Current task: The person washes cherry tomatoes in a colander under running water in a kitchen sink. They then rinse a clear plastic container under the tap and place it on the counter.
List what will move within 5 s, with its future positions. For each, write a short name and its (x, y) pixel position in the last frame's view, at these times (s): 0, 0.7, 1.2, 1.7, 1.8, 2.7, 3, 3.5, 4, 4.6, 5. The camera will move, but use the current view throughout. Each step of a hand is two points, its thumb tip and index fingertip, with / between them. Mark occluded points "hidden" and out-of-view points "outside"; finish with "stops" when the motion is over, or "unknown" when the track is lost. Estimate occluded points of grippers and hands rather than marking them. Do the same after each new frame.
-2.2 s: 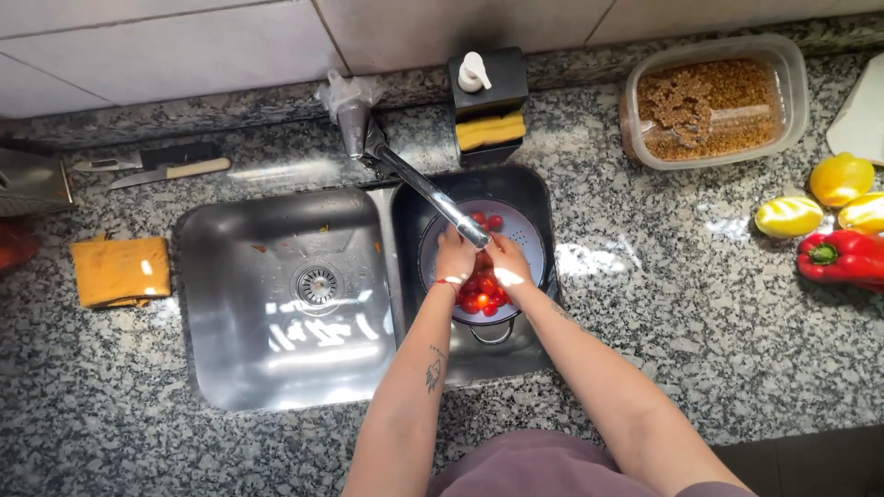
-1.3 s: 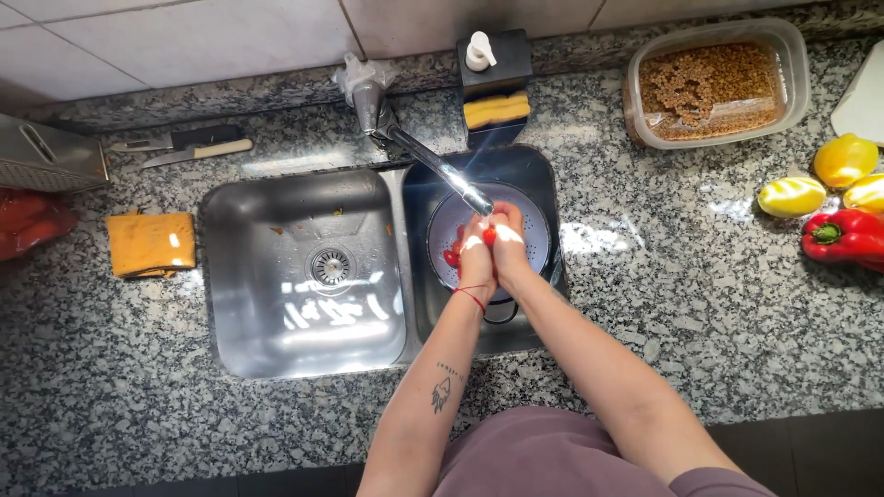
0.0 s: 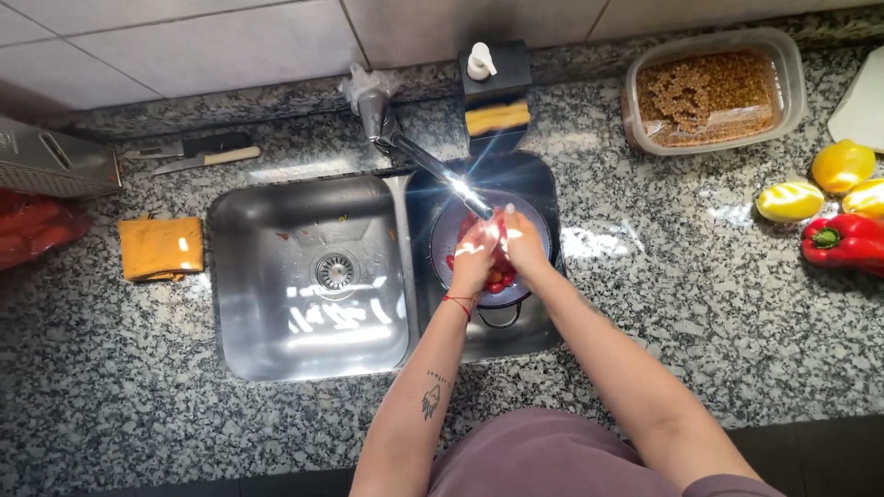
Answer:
cherry tomatoes: (497, 251) (495, 256) (482, 257) (487, 250) (483, 253) (481, 266) (490, 271) (489, 251) (490, 255) (487, 270) (487, 264)
left hand: (493, 234)/(487, 223) (484, 225)/(479, 213) (472, 249)/(439, 220) (494, 275)/(475, 233) (492, 262)/(462, 234) (475, 224)/(474, 219) (481, 232)/(479, 230) (493, 290)/(478, 237) (481, 254)/(479, 243) (468, 227)/(477, 220) (482, 223)/(487, 223)
right hand: (508, 205)/(498, 222) (468, 232)/(462, 229) (487, 236)/(491, 199) (503, 261)/(488, 232) (494, 259)/(490, 231) (476, 219)/(477, 218) (489, 224)/(488, 225) (492, 281)/(494, 232) (491, 251)/(490, 244) (472, 229)/(481, 220) (482, 233)/(491, 226)

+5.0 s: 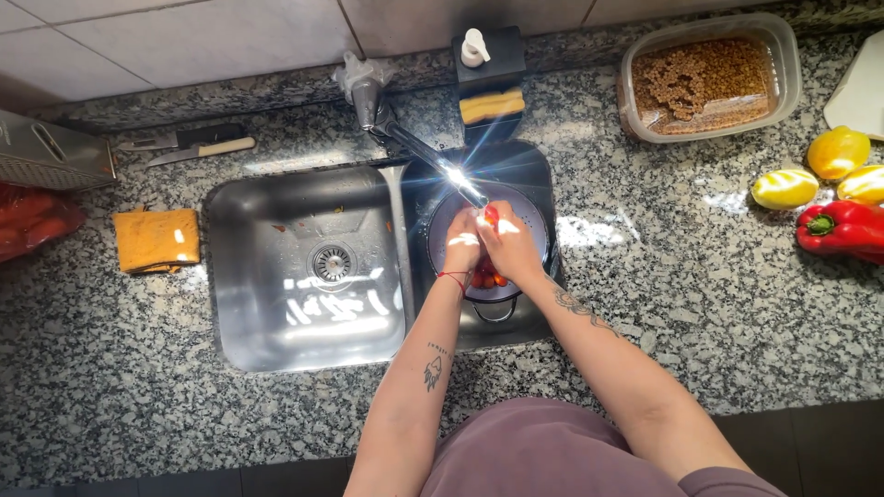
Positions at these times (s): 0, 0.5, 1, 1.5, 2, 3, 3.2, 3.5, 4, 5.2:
left hand: (480, 212)/(486, 212) (478, 273)/(475, 222) (481, 223)/(460, 220) (468, 212)/(469, 216) (489, 264)/(466, 231) (480, 215)/(478, 214) (474, 213)/(477, 210) (456, 207)/(468, 213) (471, 202)/(483, 211) (473, 230)/(451, 220)
right hand: (480, 220)/(489, 214) (498, 274)/(484, 223) (480, 234)/(498, 200) (491, 208)/(490, 220) (504, 261)/(503, 226) (498, 221)/(494, 231) (484, 231)/(486, 223) (473, 223)/(476, 223) (499, 218)/(493, 211) (501, 227)/(517, 209)

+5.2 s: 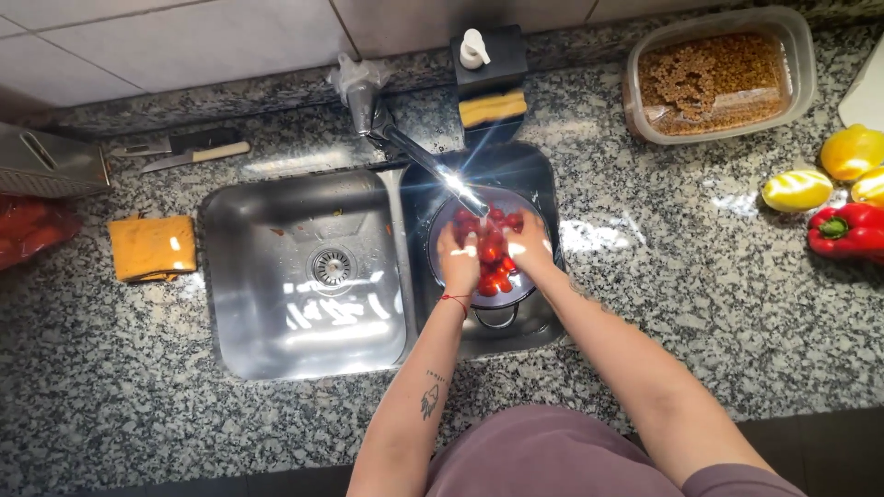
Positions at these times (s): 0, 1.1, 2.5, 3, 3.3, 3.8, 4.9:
left hand: (472, 234)/(450, 223) (477, 258)/(483, 249) (440, 225)/(432, 200) (366, 173)/(363, 128) (361, 184)/(366, 137) (372, 200)/(366, 136) (463, 257)/(459, 255)
right hand: (502, 230)/(518, 211) (491, 273)/(485, 234) (498, 223)/(488, 218) (519, 156)/(528, 108) (495, 95)/(510, 11) (499, 90)/(492, 15) (527, 294)/(533, 286)

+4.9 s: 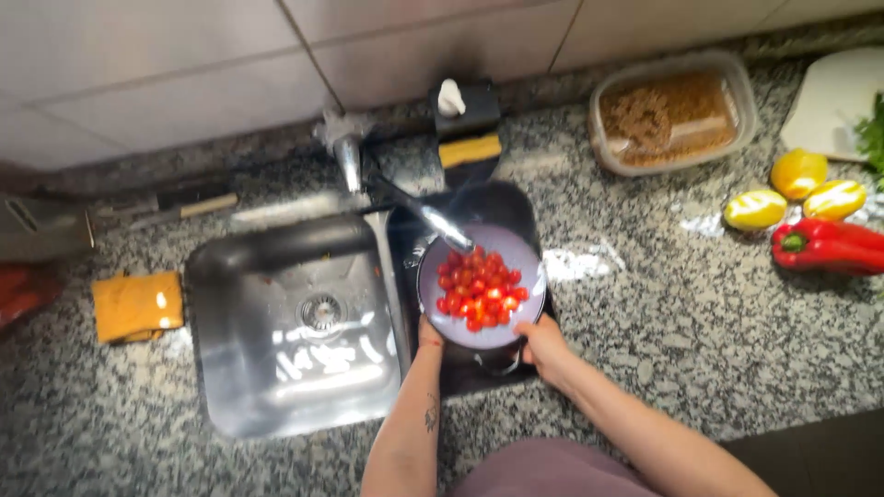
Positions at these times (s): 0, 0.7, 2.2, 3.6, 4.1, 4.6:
left hand: (450, 296)/(447, 294) (442, 299)/(439, 300) (453, 355)/(458, 357) (339, 408)/(347, 375) (257, 424)/(259, 369) outside
right hand: (516, 330)/(522, 321) (527, 345)/(521, 326) (502, 313)/(516, 305) (366, 399)/(352, 373) (197, 427)/(165, 420) (187, 427)/(193, 395)

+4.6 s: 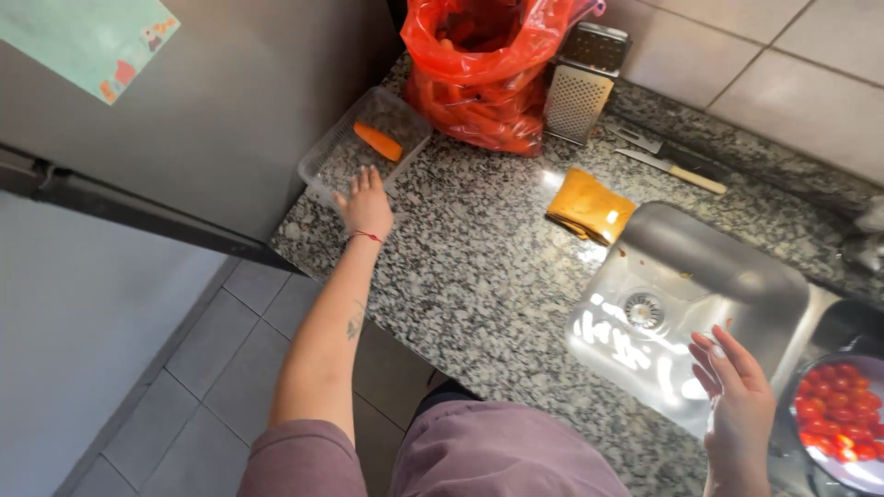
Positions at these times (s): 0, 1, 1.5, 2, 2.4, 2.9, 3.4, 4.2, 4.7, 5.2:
empty clear plastic container: (365, 149) (464, 234) (512, 255) (617, 321) (701, 399) outside outside outside (854, 432) (772, 315)
carrot piece: (377, 141) (471, 226) (456, 179) (509, 215) (620, 168) stops
left hand: (381, 203)/(379, 173) (452, 241)/(470, 208) (456, 189)/(450, 165) (503, 224)/(513, 200) (605, 185)/(622, 160) (821, 268)/(849, 239) outside outside (832, 393)/(765, 350) (800, 375)/(837, 314)
right hand: (711, 352)/(713, 330) (480, 265)/(494, 254) (535, 306)/(547, 288) (609, 391)/(630, 383) (700, 480)/(729, 473) outside outside outside outside (873, 474)/outside

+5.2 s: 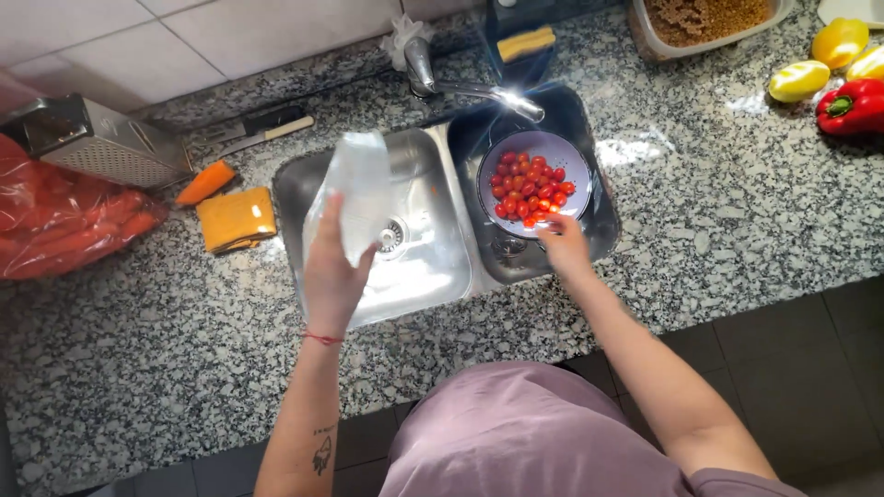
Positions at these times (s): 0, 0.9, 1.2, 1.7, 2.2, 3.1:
empty clear plastic container: (348, 210) (327, 205) (441, 217) (618, 179) (658, 156) (671, 170)
left hand: (377, 244)/(336, 192) (361, 250)/(302, 224) (406, 250)/(389, 226) (436, 253)/(423, 234) (431, 279)/(421, 252) (498, 276)/(501, 252)
right hand: (531, 233)/(543, 218) (488, 246)/(491, 226) (534, 220)/(530, 212) (676, 230)/(674, 218) (687, 232)/(685, 215) (617, 318)/(613, 293)

